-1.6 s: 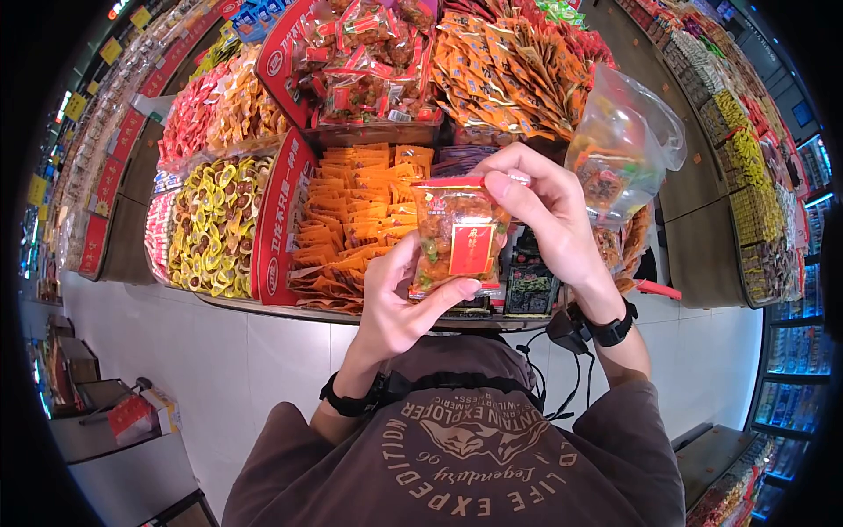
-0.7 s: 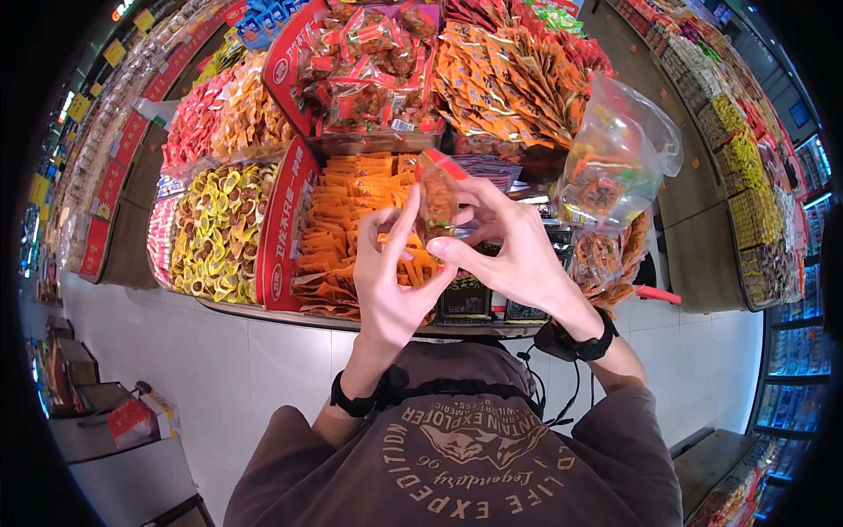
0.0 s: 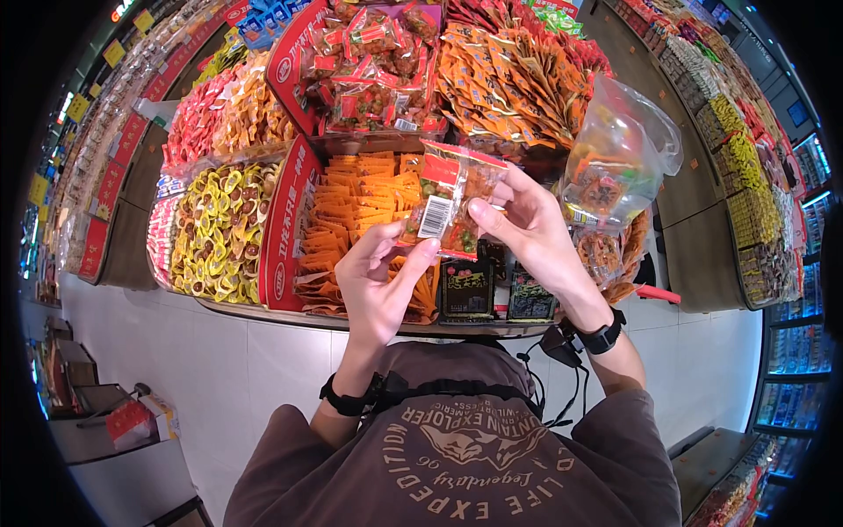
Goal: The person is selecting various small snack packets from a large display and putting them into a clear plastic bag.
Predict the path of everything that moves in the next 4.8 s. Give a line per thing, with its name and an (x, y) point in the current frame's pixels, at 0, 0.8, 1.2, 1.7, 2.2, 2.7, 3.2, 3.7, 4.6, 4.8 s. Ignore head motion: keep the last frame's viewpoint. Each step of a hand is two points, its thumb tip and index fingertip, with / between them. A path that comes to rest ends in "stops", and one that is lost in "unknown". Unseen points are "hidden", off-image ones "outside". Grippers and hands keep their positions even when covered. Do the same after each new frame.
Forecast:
red-edged clear snack packet with green bits: (454, 202) (441, 222) (457, 223) (459, 214) (458, 214) (441, 198) (445, 190) (463, 240) (673, 184) (693, 135)
left hand: (431, 244)/(419, 219) (408, 239)/(394, 211) (430, 246)/(413, 208) (434, 248)/(406, 202) (427, 237)/(405, 195) (432, 239)/(426, 217) (422, 234)/(419, 210) (461, 254)/(457, 233) (608, 213)/(605, 186) (615, 190)/(614, 150)
right hand: (471, 205)/(465, 162) (456, 248)/(455, 202) (463, 241)/(464, 198) (471, 241)/(475, 182) (477, 222)/(478, 167) (478, 197)/(464, 173) (462, 220)/(468, 169) (474, 262)/(478, 219) (675, 200)/(674, 167) (696, 151)/(695, 127)

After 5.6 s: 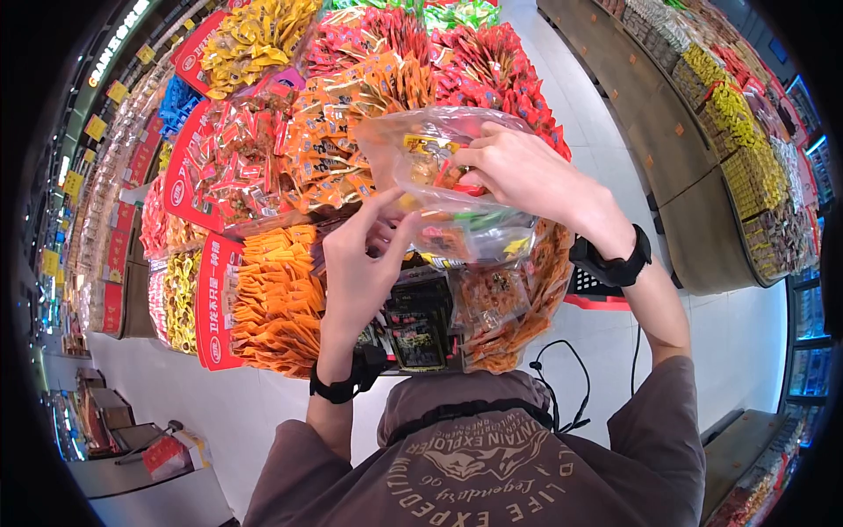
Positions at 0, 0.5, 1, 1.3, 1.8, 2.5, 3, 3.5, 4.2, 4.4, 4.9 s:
red-edged clear snack packet: hidden hidden hidden hidden hidden (210, 193) (234, 307) (237, 317) (234, 315) (228, 301) (235, 321)
clear plastic bag of snacks: (454, 191) (451, 190) (395, 226) (392, 211) stops
left hand: (409, 219)/(400, 188) (369, 284)/(367, 270) (326, 302)/(327, 291) (299, 305)/(299, 296) (277, 304)/(279, 294) (258, 308)/(260, 296) (242, 317)/(245, 298) (244, 332)/(235, 308) (233, 334)/(218, 321) (218, 325)/(207, 296) (223, 327)/(242, 306)
right hand: (478, 177)/(466, 158) (457, 173)/(448, 158) (305, 197)/(293, 187) (272, 224)/(267, 215) (241, 217)/(234, 198) (204, 176)/(210, 167) (222, 285)/(231, 275) (241, 300)/(254, 288) (236, 310)/(247, 292) (233, 299)/(243, 288) (238, 348)/(241, 336)

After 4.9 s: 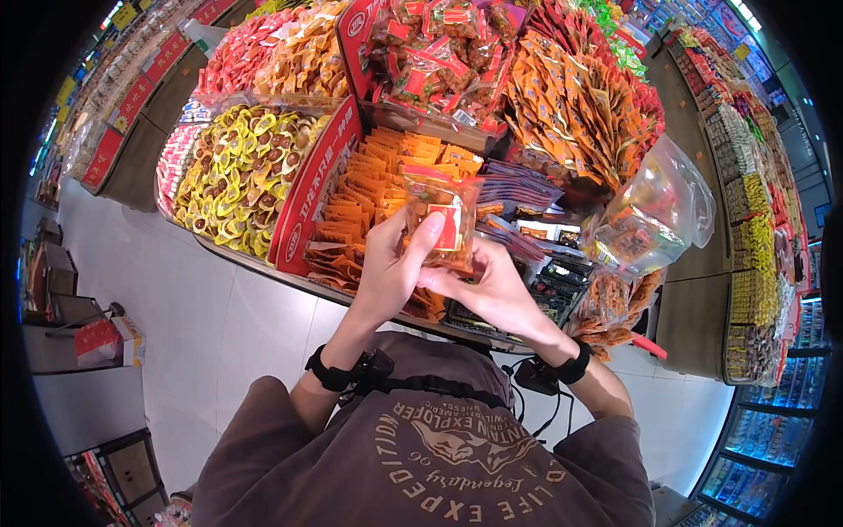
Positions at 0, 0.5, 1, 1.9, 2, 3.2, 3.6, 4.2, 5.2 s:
red-edged clear snack packet: (441, 220) (472, 219) (466, 216) (451, 222) (450, 221) (460, 210) (451, 218) (477, 215) (453, 218)
left hand: (430, 220)/(443, 204) (444, 226)/(458, 220) (440, 235)/(447, 217) (435, 247)/(430, 223) (437, 248)/(431, 224) (455, 255)/(448, 205) (451, 248)/(433, 197) (438, 237)/(429, 198) (421, 230)/(411, 194)
right hand: (435, 259)/(429, 243) (464, 238)/(451, 224) (490, 219)/(456, 215) (476, 221)/(447, 227) (477, 220)/(448, 229) (481, 223)/(485, 196) (460, 244)/(476, 201) (478, 232)/(476, 196) (439, 252)/(450, 204)

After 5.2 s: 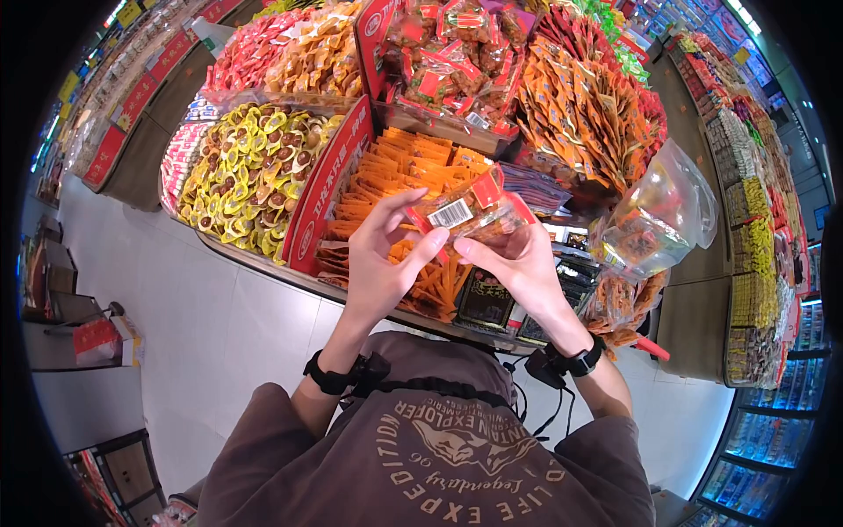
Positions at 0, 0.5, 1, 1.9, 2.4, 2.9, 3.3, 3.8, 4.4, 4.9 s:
red-edged clear snack packet: (472, 215) (464, 216) (518, 233) (613, 260) (641, 262) (660, 268) (668, 276) (663, 286) (666, 275) (666, 275)
left hand: (440, 226)/(430, 191) (435, 228)/(421, 201) (504, 247)/(494, 218) (597, 269)/(600, 252) (625, 276)/(622, 244) (658, 279)/(651, 250) (663, 286)/(656, 271) (655, 297)/(664, 276) (640, 304)/(670, 293) (649, 302)/(670, 289)
right hand: (458, 248)/(467, 201) (467, 239)/(461, 219) (525, 241)/(515, 228) (609, 266)/(618, 249) (642, 278)/(647, 250) (672, 276)/(656, 257) (679, 288)/(674, 270) (668, 293)/(673, 260) (668, 298)/(659, 270) (666, 296)/(660, 266)

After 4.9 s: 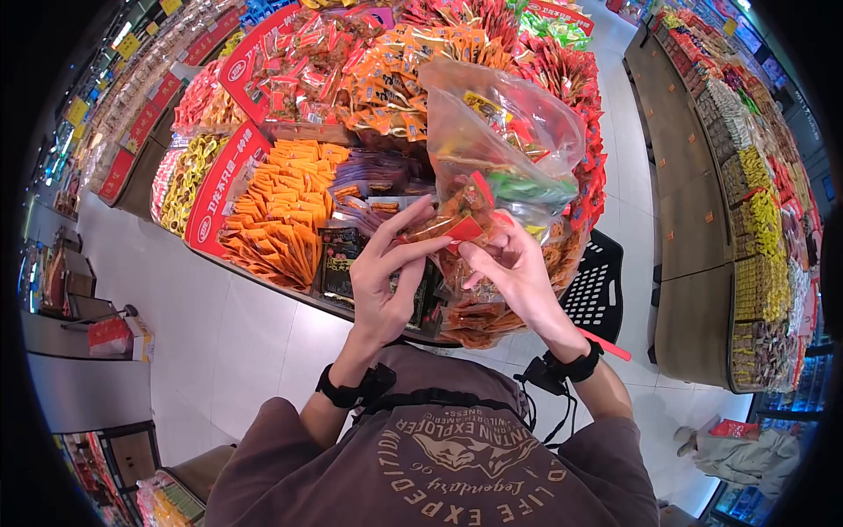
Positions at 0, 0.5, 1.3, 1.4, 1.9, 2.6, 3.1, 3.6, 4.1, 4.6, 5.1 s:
red-edged clear snack packet: (454, 220) (442, 214) (439, 233) (442, 238) (446, 208) (454, 206) (470, 215) (490, 233) (564, 117) (482, 121) hidden
clear plastic bag of snacks: (506, 142) (506, 142) (506, 142) (506, 142) (506, 142) (506, 142) (506, 142) (506, 142) (498, 154) (492, 169) (502, 168)
left hand: (424, 256)/(444, 235) (421, 256)/(400, 226) (428, 253)/(415, 229) (428, 251)/(416, 225) (437, 251)/(416, 203) (449, 248)/(437, 207) (464, 250)/(453, 214) (473, 258)/(471, 241) (449, 208)/(452, 167) (437, 122)/(442, 108) (427, 144)/(427, 108)
right hand: (461, 249)/(462, 214) (454, 229)/(457, 198) (442, 251)/(445, 212) (440, 255)/(443, 213) (450, 233)/(461, 197) (464, 241)/(470, 211) (481, 244)/(485, 220) (487, 259)/(503, 225) (552, 139)/(576, 112) (501, 114)/(497, 89) (501, 118)/(491, 91)

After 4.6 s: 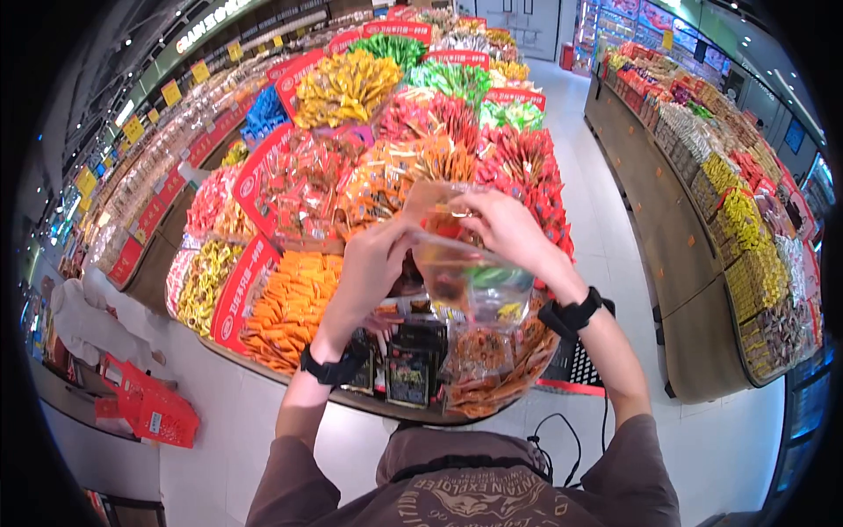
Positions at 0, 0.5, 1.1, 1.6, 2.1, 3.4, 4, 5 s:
clear plastic bag of snacks: (469, 253) (478, 250) (476, 237) (474, 237) stops
clear lotus root slice packet: (478, 356) (478, 356) (478, 356) (478, 356) (478, 356) (478, 356) (477, 337) (452, 301)
left hand: (417, 225)/(419, 213) (412, 243)/(408, 215) (412, 190)/(403, 181) (418, 179)/(418, 187) (401, 169)/(407, 174) (424, 336)/(422, 318) (434, 342)/(434, 326) (450, 321)/(443, 306)
right hand: (465, 209)/(459, 189) (463, 214)/(454, 193) (509, 221)/(522, 203) (533, 183)/(538, 192) (537, 183)/(538, 190) (484, 361)/(483, 329) (500, 345)/(488, 321) (476, 314)/(478, 294)

